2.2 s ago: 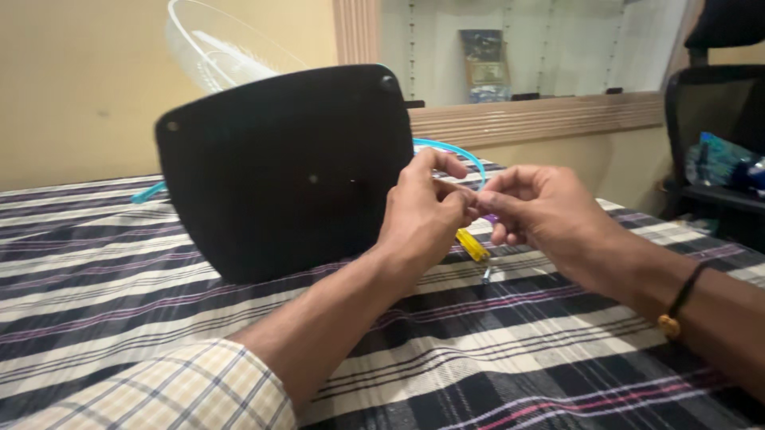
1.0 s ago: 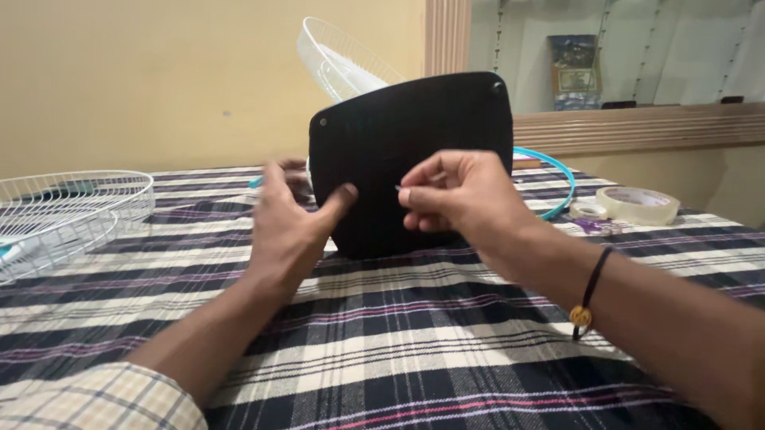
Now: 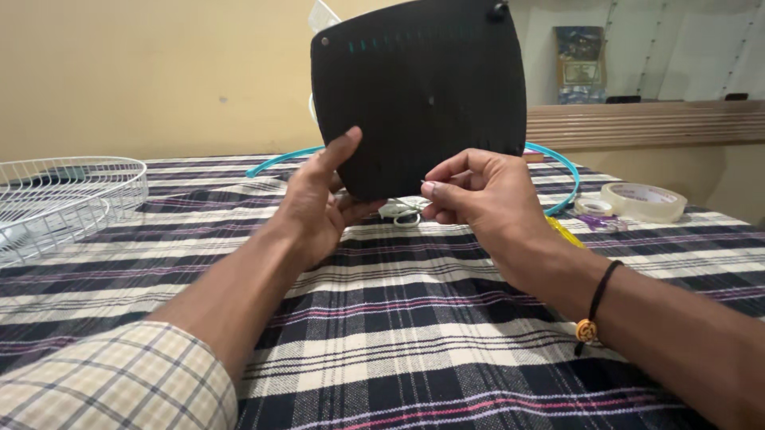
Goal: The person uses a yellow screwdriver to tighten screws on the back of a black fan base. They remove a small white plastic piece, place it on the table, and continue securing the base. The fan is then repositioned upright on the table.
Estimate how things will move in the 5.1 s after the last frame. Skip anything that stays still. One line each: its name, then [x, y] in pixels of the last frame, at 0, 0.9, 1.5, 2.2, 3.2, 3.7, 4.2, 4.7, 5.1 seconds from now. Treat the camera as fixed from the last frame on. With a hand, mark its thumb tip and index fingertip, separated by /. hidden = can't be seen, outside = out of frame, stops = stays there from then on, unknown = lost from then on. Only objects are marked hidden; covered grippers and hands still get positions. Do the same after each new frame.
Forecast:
small silver screw: [423, 183] [389, 163] [386, 174] [362, 176] [347, 180] [353, 180] [354, 184] [339, 177] [339, 177]
left hand: [355, 134]/[364, 149] [333, 131]/[348, 154] [335, 129]/[351, 154] [330, 134]/[353, 155] [335, 136]/[343, 165] [337, 136]/[353, 160] [339, 139]/[347, 162] [340, 137]/[355, 156] [333, 133]/[339, 150]
right hand: [426, 185]/[428, 181] [392, 163]/[388, 163] [389, 175]/[386, 176] [366, 178]/[365, 180] [348, 178]/[360, 182] [358, 184]/[359, 177] [358, 189]/[361, 188] [370, 194]/[377, 190] [483, 194]/[489, 201]

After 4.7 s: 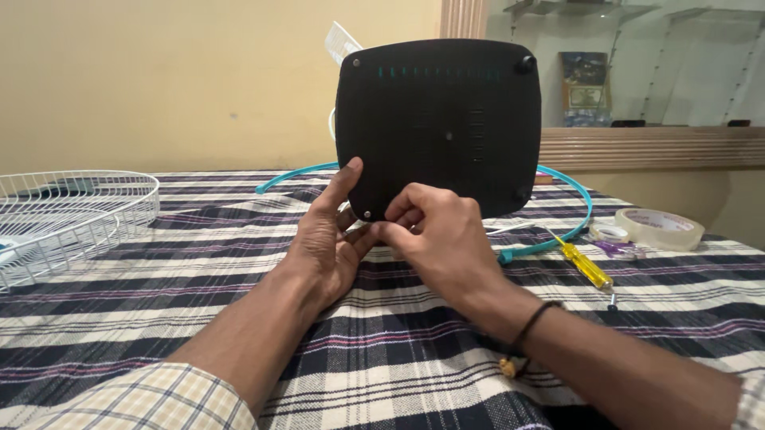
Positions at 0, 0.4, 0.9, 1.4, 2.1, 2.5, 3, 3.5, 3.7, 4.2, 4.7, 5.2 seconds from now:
table fan with black base: [438, 131] [427, 135] [415, 139] [417, 131] [420, 125] [420, 121] [420, 122] [419, 122] [421, 119] stops
yellow screwdriver: [581, 260] [578, 263] [575, 265] [584, 214] [473, 202] [407, 233] [433, 215] [423, 196] [428, 213] [434, 204] [406, 223] [405, 222]
left hand: [354, 167]/[366, 181] [348, 162]/[350, 175] [342, 162]/[338, 180] [339, 155]/[345, 174] [337, 155]/[349, 173] [331, 157]/[348, 175] [329, 158]/[347, 179] [327, 157]/[347, 175] [328, 153]/[348, 172] [330, 151]/[348, 169] [334, 152]/[349, 173] [336, 154]/[351, 177]
right hand: [382, 224]/[389, 219] [494, 226]/[499, 232] [568, 256]/[585, 247] [598, 217]/[592, 232] [481, 216]/[465, 201] [405, 238]/[398, 220] [424, 223]/[426, 209] [418, 203]/[418, 189] [423, 215]/[425, 201] [425, 208]/[424, 199] [399, 230]/[404, 222] [395, 226]/[398, 217]

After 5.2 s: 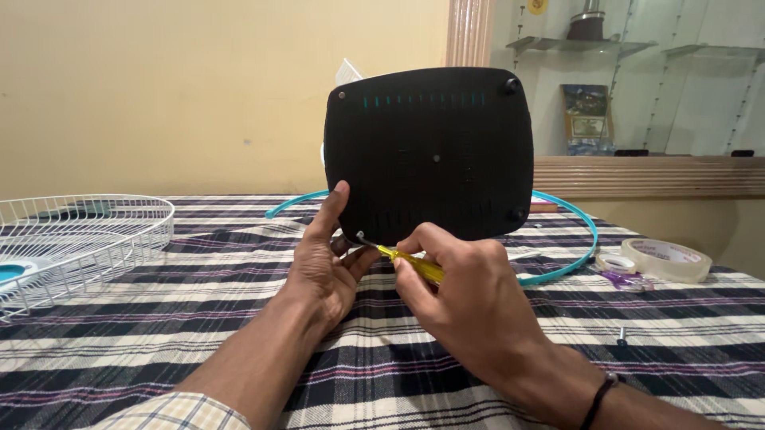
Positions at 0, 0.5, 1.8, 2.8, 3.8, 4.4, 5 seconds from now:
left hand: [343, 190]/[357, 208] [343, 189]/[356, 211] [347, 190]/[362, 212] [352, 192]/[356, 215] [357, 194]/[369, 219] [356, 195]/[366, 212] [356, 194]/[365, 213]
right hand: [399, 261]/[402, 251] [405, 261]/[408, 252] [419, 268]/[426, 274] [409, 265]/[417, 249] [405, 246]/[421, 251] [427, 257]/[443, 268] [419, 268]/[422, 250]

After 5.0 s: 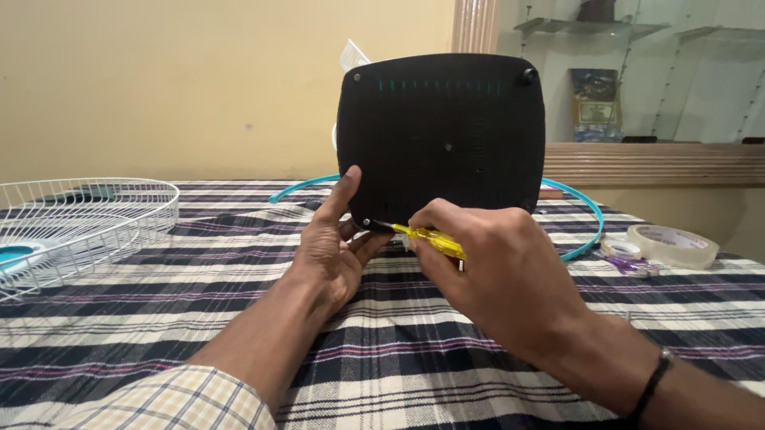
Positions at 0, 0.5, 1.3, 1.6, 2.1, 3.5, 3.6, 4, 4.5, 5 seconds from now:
yellow screwdriver: [422, 236] [419, 237] [416, 248] [416, 246] [424, 234] [416, 247] [416, 249] [453, 228] [454, 188] [423, 228]
right hand: [419, 248]/[422, 230] [412, 248]/[415, 232] [432, 239]/[427, 257] [436, 238]/[428, 253] [421, 246]/[426, 228] [435, 240]/[434, 251] [434, 242]/[439, 252] [457, 215]/[459, 234] [449, 198]/[448, 178] [419, 240]/[419, 218]

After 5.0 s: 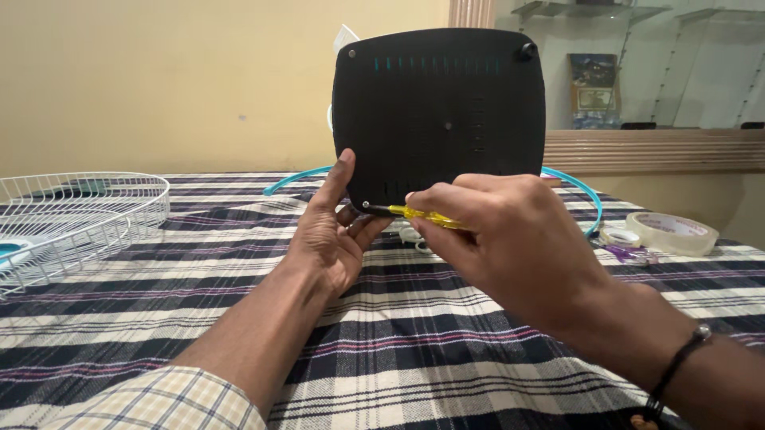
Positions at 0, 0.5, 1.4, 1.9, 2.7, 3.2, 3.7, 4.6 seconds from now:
yellow screwdriver: [420, 214] [416, 212] [411, 214] [430, 227] [426, 208] [424, 209] [404, 217] [443, 192]
right hand: [415, 226]/[415, 204] [413, 225]/[412, 203] [415, 197]/[423, 227] [445, 212]/[433, 236] [419, 216]/[414, 195] [418, 208]/[417, 201] [414, 210]/[421, 226] [437, 193]/[440, 193]

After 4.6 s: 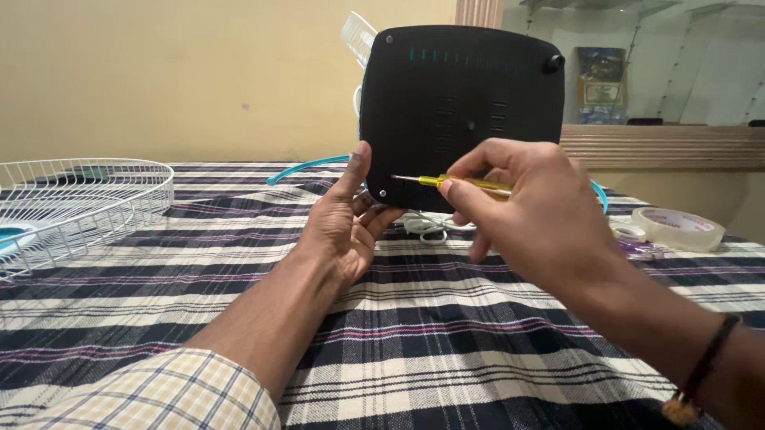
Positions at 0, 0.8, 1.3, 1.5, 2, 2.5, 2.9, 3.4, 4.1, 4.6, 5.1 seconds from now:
yellow screwdriver: [453, 183] [444, 200] [429, 212] [431, 219] [455, 190] [445, 198] [445, 196] [444, 194] [430, 209] [448, 195] [450, 194]
right hand: [447, 184]/[449, 184] [440, 197]/[446, 201] [445, 192]/[439, 229] [455, 211]/[432, 228] [448, 199]/[445, 179] [438, 208]/[431, 181] [438, 207]/[433, 187] [437, 202]/[434, 185] [439, 198]/[442, 225] [460, 185]/[453, 206] [448, 208]/[437, 181]

